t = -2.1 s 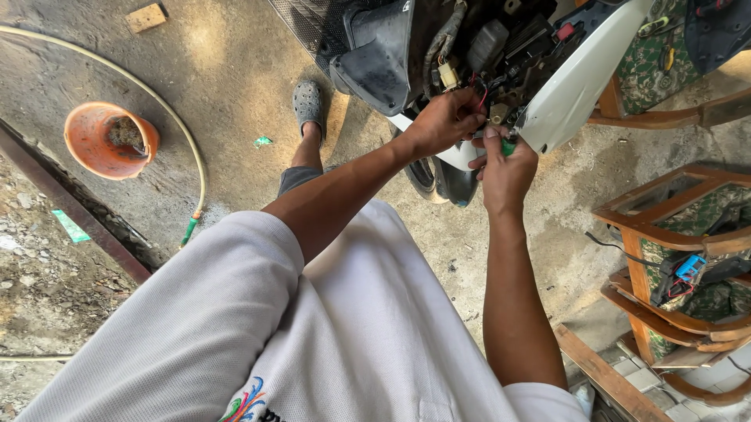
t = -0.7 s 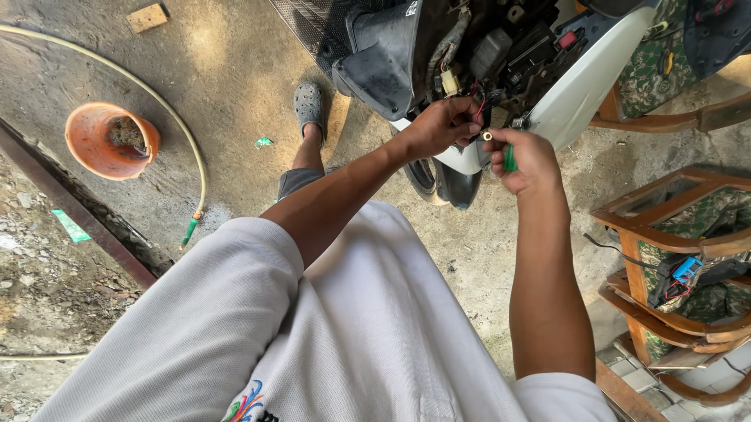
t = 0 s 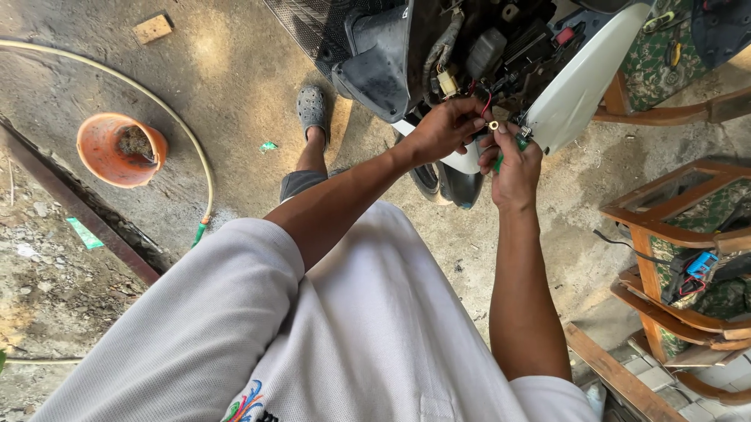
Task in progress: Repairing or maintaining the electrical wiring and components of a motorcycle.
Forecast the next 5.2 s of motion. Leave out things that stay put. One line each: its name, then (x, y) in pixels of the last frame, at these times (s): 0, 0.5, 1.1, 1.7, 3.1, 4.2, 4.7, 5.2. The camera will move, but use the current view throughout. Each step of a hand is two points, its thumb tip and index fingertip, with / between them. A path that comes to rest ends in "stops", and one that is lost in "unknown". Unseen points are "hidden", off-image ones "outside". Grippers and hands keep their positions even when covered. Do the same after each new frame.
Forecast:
green lighter: (513, 148) (517, 144) (517, 141) (509, 143) (521, 133) (518, 131) (511, 123) (502, 125)
red wire with brass ring terminal: (492, 123) (493, 121) (493, 118) (495, 119) (492, 115) (498, 96) (494, 100) (492, 102)
left hand: (485, 124)/(488, 124) (486, 119)/(486, 121) (485, 116)/(488, 120) (487, 116)/(488, 121) (489, 118)/(489, 121) (492, 100)/(495, 98) (488, 105)/(493, 103) (485, 104)/(492, 105)
right hand: (500, 126)/(489, 126) (503, 124)/(491, 124) (502, 121)/(491, 124) (496, 124)/(488, 133) (504, 115)/(489, 120) (506, 113)/(501, 104) (507, 109)/(514, 89) (495, 111)/(504, 94)

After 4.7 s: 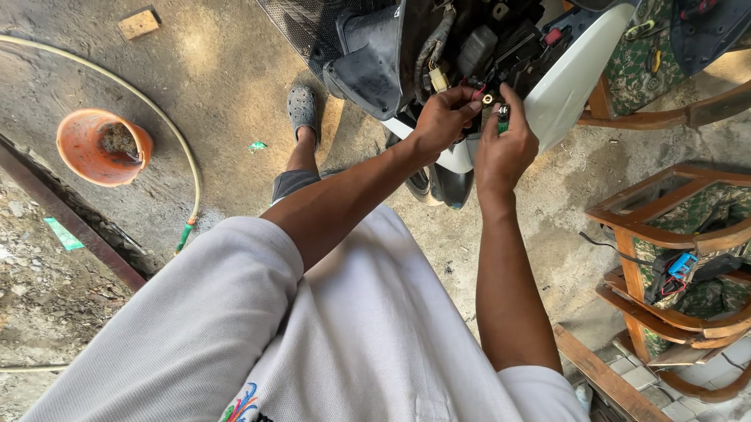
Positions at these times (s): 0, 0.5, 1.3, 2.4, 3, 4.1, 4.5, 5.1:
green lighter: (502, 121) (494, 122) (500, 126) (494, 133) (489, 138) (484, 126) (489, 121) (489, 118)
red wire with brass ring terminal: (486, 98) (484, 100) (487, 104) (489, 95) (489, 93) (490, 96) (495, 91) (495, 83)
left hand: (480, 103)/(484, 102) (477, 102)/(483, 104) (477, 107)/(484, 106) (480, 100)/(484, 100) (480, 98)/(485, 97) (476, 101)/(480, 97) (418, 102)/(422, 96) outside
right hand: (498, 106)/(506, 86) (487, 109)/(496, 92) (490, 105)/(481, 109) (491, 109)/(488, 97) (484, 113)/(491, 89) (476, 106)/(471, 100) (477, 102)/(475, 102) (481, 95)/(479, 102)

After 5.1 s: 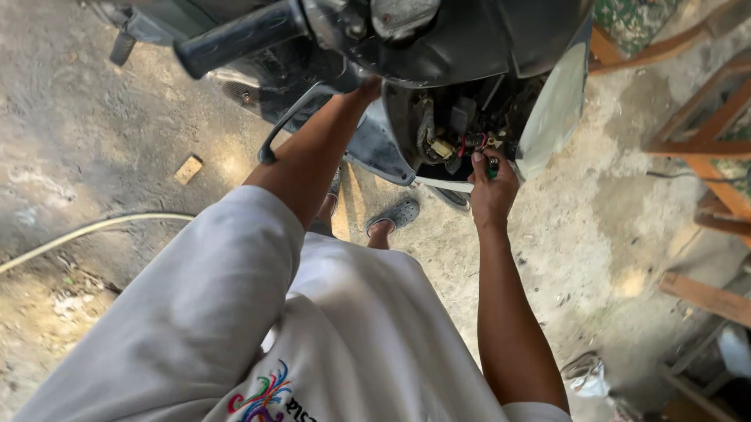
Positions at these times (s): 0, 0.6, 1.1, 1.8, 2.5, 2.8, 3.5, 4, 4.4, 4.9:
green lighter: (493, 169) (492, 170) (490, 171) (490, 173) (518, 209) (557, 211) (635, 152) (638, 146) (613, 160) (552, 192)
red wire with brass ring terminal: (486, 140) (491, 143) (489, 144) (485, 146) (486, 159) (490, 145) (491, 135) (490, 138) (499, 154) (496, 158)
left hand: (391, 51)/(398, 47) (359, 67)/(363, 56) (360, 77)/(376, 77) (444, 205)/(445, 192) (479, 179)/(472, 171) (482, 167)/(474, 160) (482, 156)/(476, 151) (481, 161)/(475, 155) (485, 174)/(481, 166) (495, 170)/(487, 162)
right hand: (477, 155)/(479, 157) (476, 154)/(476, 155) (473, 156)/(472, 157) (473, 159)/(472, 160) (496, 216)/(488, 196) (532, 211)/(526, 194) (609, 142)/(605, 135) (610, 140)/(605, 133) (595, 164)/(589, 159) (536, 193)/(528, 182)

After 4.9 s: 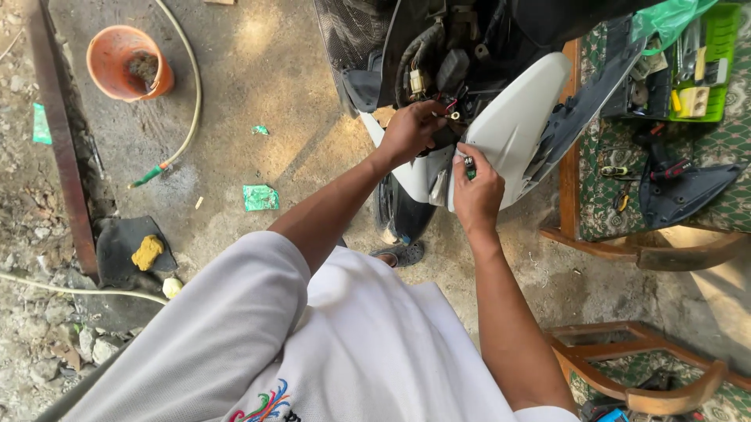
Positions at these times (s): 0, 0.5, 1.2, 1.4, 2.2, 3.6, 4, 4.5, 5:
green lighter: (471, 169) (449, 129) (446, 142) (443, 147) (442, 144) (443, 128) (456, 121) stops
red wire with brass ring terminal: (454, 115) (438, 111) (435, 110) (433, 109) (434, 114) (435, 107) (434, 110) stops
left hand: (446, 122)/(445, 115) (430, 116)/(434, 117) (429, 108)/(431, 115) (428, 105)/(430, 115) (429, 107)/(429, 118) (432, 104)/(431, 118) (430, 107)/(430, 119) (431, 111)/(433, 118) (426, 116)/(431, 119)
right hand: (459, 156)/(461, 147) (433, 116)/(442, 105) (438, 120)/(435, 123) (440, 117)/(433, 120) (442, 122)/(437, 127) (434, 110)/(437, 111) (438, 107)/(431, 115) stops

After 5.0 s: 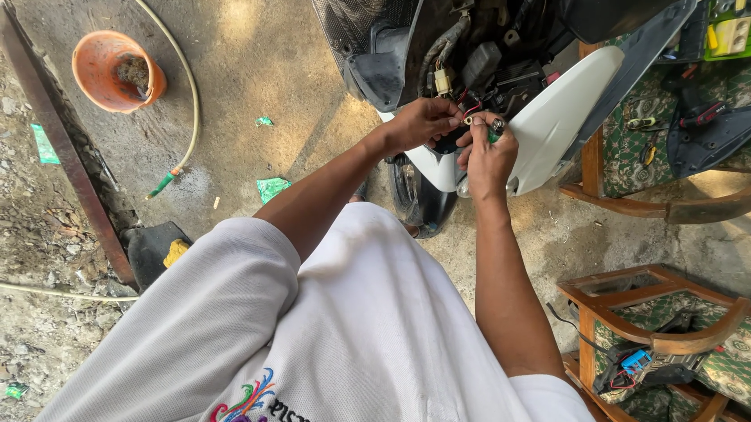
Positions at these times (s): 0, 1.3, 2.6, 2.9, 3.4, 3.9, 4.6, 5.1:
left hand: (458, 122)/(462, 122) (468, 121)/(470, 124) (462, 114)/(469, 116) (470, 124)/(475, 122) (471, 120)/(475, 121) (469, 119)/(474, 120) (469, 120)/(474, 122) (473, 115)/(477, 115)
right hand: (478, 117)/(468, 118) (479, 124)/(471, 136) (473, 128)/(467, 132) (475, 132)/(472, 136) (480, 126)/(479, 131) (481, 122)/(479, 128) (481, 118)/(472, 121) (484, 125)/(487, 115)

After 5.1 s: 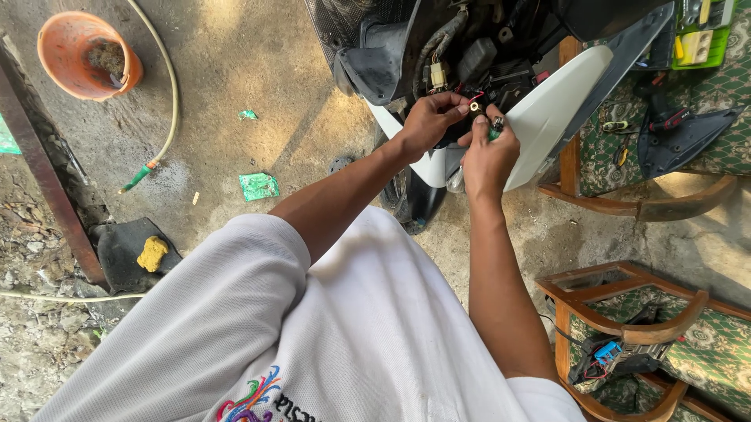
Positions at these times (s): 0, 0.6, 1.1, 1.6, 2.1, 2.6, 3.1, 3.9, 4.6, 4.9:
right hand: (481, 116)/(483, 106) (467, 114)/(474, 100) (471, 107)/(464, 121) (474, 115)/(475, 107) (473, 108)/(461, 122) (476, 118)/(467, 117) (470, 104)/(468, 107) (473, 108)/(466, 107) (469, 109)/(465, 102) (465, 108)/(464, 102)

